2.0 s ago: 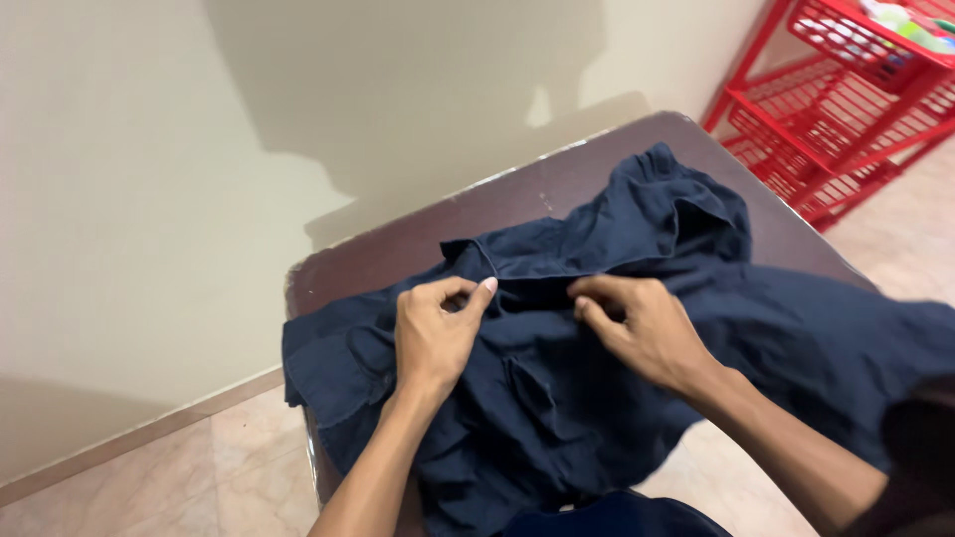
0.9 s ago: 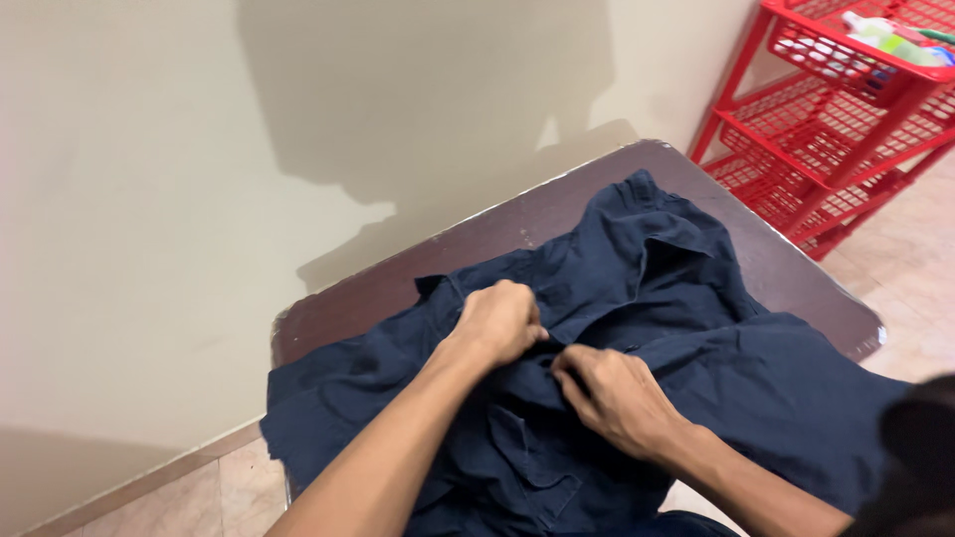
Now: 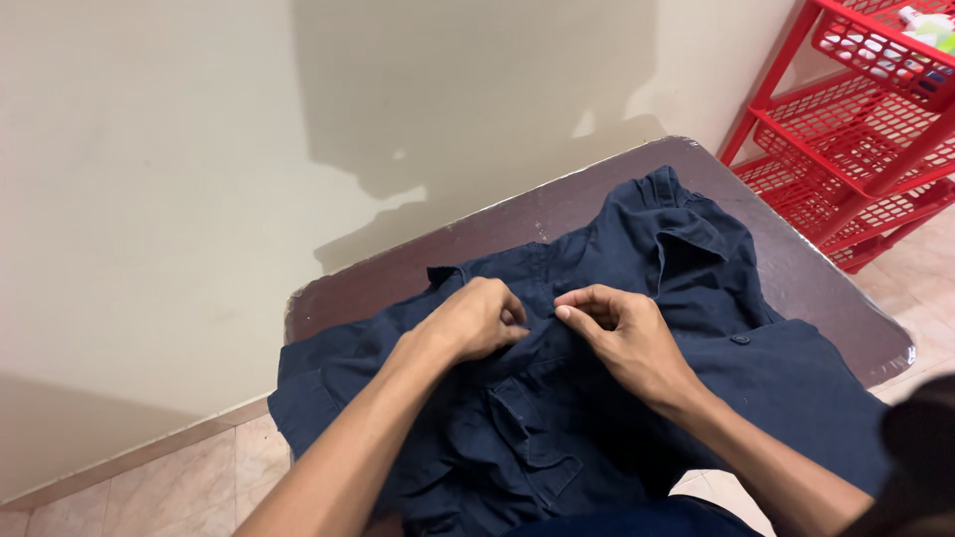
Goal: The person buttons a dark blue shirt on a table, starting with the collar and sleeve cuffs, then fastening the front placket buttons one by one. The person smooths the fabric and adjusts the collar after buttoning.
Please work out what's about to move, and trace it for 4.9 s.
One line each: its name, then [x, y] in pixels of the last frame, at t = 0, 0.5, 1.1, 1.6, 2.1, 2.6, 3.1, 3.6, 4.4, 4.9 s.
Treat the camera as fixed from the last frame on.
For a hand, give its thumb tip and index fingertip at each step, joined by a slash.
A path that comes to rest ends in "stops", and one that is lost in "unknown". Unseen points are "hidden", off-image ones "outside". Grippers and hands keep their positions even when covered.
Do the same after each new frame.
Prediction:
left hand: [520, 338]/[521, 318] [514, 287]/[513, 304] [525, 301]/[527, 311] [533, 311]/[534, 312] [540, 321]/[532, 308] [540, 323]/[535, 302] [529, 326]/[532, 316] [525, 325]/[541, 304] [527, 300]/[538, 283] [529, 311]/[539, 311]
right hand: [564, 311]/[559, 310] [559, 316]/[558, 319] [552, 309]/[555, 319] [552, 317]/[554, 323] [551, 321]/[552, 326] [551, 328]/[576, 285] [550, 330]/[559, 292] [544, 330]/[537, 302] [551, 324]/[556, 332] [546, 327]/[554, 334]

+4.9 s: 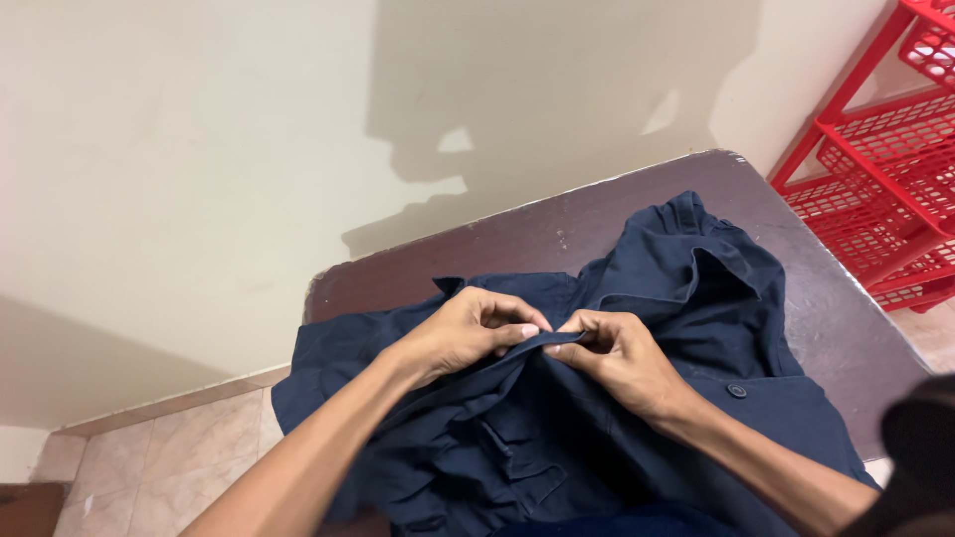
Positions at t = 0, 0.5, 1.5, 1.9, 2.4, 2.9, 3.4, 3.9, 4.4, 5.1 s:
dark blue button-up shirt: [560, 391] [563, 389] [573, 384] [571, 382] [577, 385] [563, 388] [590, 393] [615, 391] [633, 374] [629, 367]
left hand: [537, 333]/[548, 333] [539, 313]/[547, 313] [558, 333]/[545, 304] [553, 326]/[539, 282] [551, 320]/[532, 300] [544, 306]/[531, 314] [617, 347]/[622, 319] [642, 317]/[632, 308] [657, 267]/[644, 270] [654, 265]/[648, 266]
right hand: [554, 350]/[561, 359] [551, 326]/[571, 339] [573, 317]/[558, 300] [565, 316]/[549, 300] [564, 322]/[560, 293] [662, 351]/[672, 328] [625, 388]/[636, 371] [663, 334]/[659, 329] [674, 284]/[664, 285] [676, 280]/[664, 286]

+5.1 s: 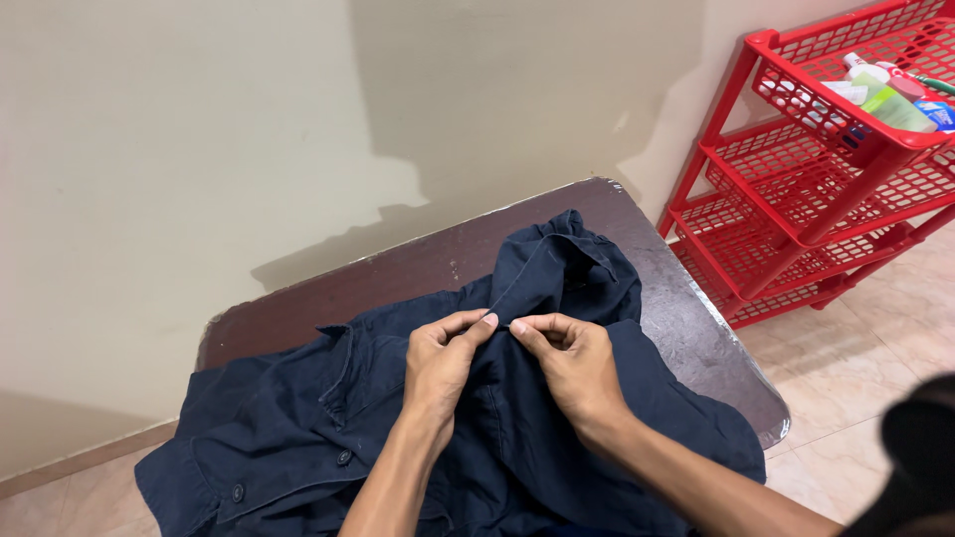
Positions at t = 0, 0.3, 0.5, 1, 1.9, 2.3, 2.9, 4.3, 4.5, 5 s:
dark blue button-up shirt: [475, 415] [471, 420] [471, 423] [473, 430] [458, 427] [468, 437] [458, 433] [418, 430] [413, 428] [448, 423]
left hand: [492, 317]/[495, 314] [488, 321]/[490, 318] [490, 325]/[489, 326] [499, 329]/[497, 321] [500, 346]/[497, 331] [501, 345]/[510, 334] [496, 351]/[499, 334] [492, 350]/[498, 337] [490, 342]/[496, 332] [498, 340]/[498, 359]
right hand: [516, 329]/[513, 331] [514, 327]/[512, 334] [517, 329]/[514, 333] [514, 337]/[514, 334] [509, 361]/[512, 303] [509, 364]/[502, 332] [505, 361]/[504, 342] [506, 358]/[518, 348] [507, 356]/[520, 349] [507, 359]/[508, 344]

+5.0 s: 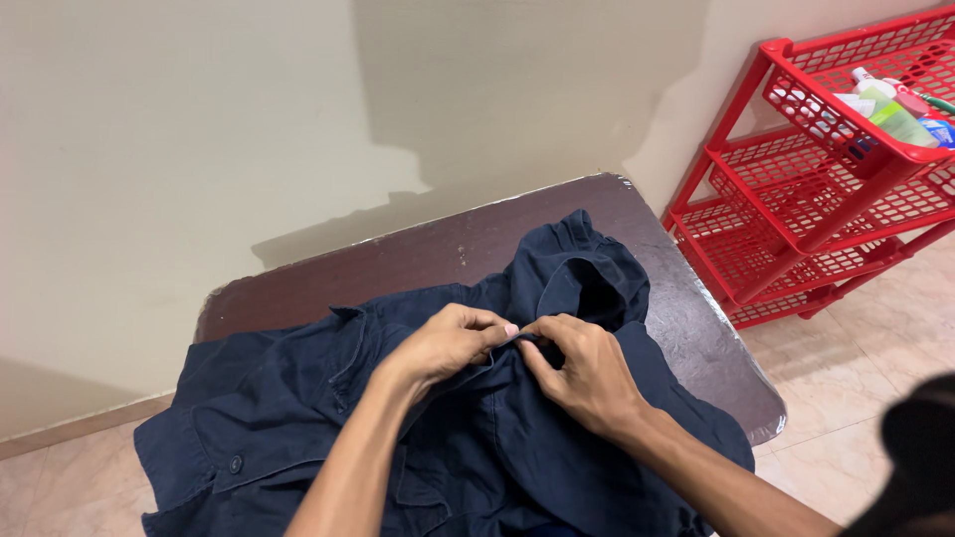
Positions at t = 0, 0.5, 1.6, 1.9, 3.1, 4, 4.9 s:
dark blue button-up shirt: [463, 410] [487, 420] [478, 414] [486, 412] [501, 407] [491, 413] [471, 389]
left hand: [515, 330]/[513, 348] [517, 320]/[511, 328] [526, 305]/[538, 285] [557, 312]/[551, 271] [582, 300]/[579, 305] [577, 323]/[581, 320] [584, 321]/[576, 310]
right hand: [526, 349]/[527, 334] [529, 359]/[541, 297] [589, 385]/[581, 361] [603, 356]/[591, 344] [607, 318]/[612, 312] [592, 324]/[594, 318] [596, 314]/[638, 293]

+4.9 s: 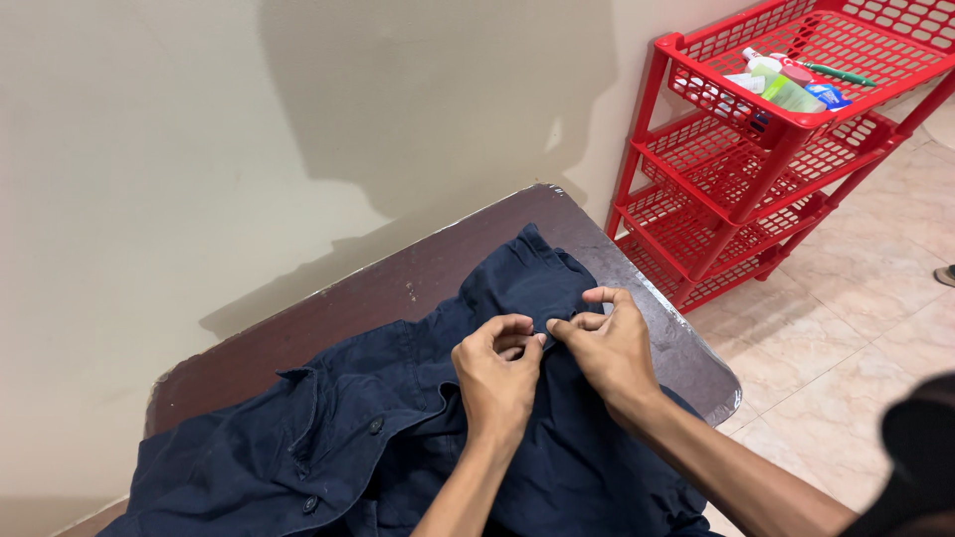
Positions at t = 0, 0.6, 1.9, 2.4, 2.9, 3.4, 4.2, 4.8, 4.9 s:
dark blue button-up shirt: [440, 418] [440, 419] [410, 421] [415, 422] [417, 425] [430, 419] [422, 418] [432, 414] [432, 414]
left hand: [539, 332]/[531, 323] [536, 332]/[531, 338] [533, 338]/[529, 357] [543, 358]/[538, 351] [552, 345]/[547, 323] [567, 351]/[529, 336] [542, 299]/[528, 324] [602, 338]/[589, 324] [594, 353]/[580, 341]
right hand: [551, 323]/[588, 296] [553, 328]/[585, 299] [553, 341]/[565, 300] [560, 344]/[557, 338] [574, 317]/[591, 291] [605, 357]/[600, 386] [636, 328]/[619, 311] [636, 262]/[608, 292] [628, 278]/[613, 297]

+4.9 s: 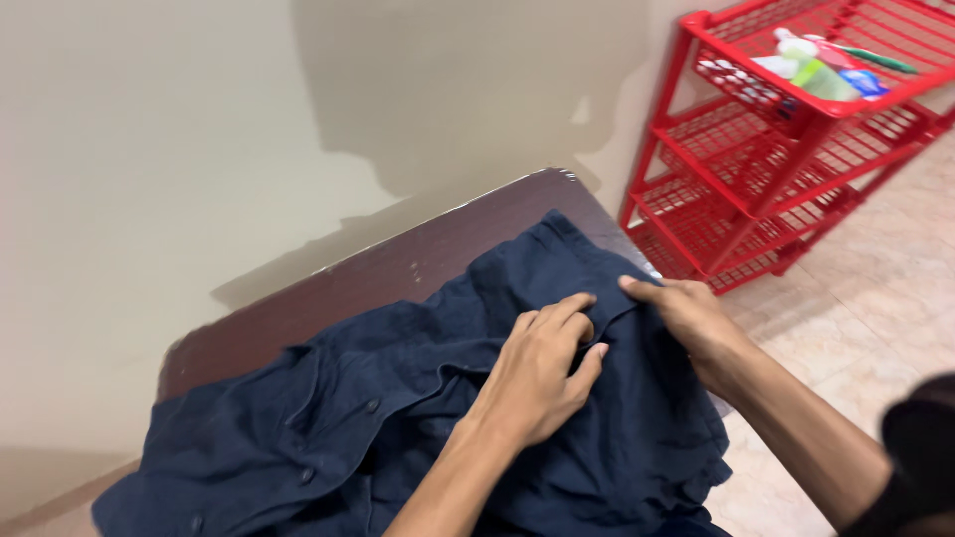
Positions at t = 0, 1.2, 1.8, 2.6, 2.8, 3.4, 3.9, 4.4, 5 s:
dark blue button-up shirt: [433, 406] [451, 419] [412, 457] [408, 451] [373, 475] [410, 445] [360, 522] [349, 529] [395, 484]
left hand: [602, 349]/[587, 337] [121, 472]/outside [369, 391]/[356, 381] [295, 391]/[298, 350] [326, 511]/[323, 492] outside outside outside outside
right hand: [638, 273]/[622, 292] [600, 217]/[634, 234] [401, 413]/[386, 364] outside [390, 475]/[408, 469] outside/[418, 530] outside/[86, 506] [147, 519]/[144, 487] [190, 411]/[223, 406]

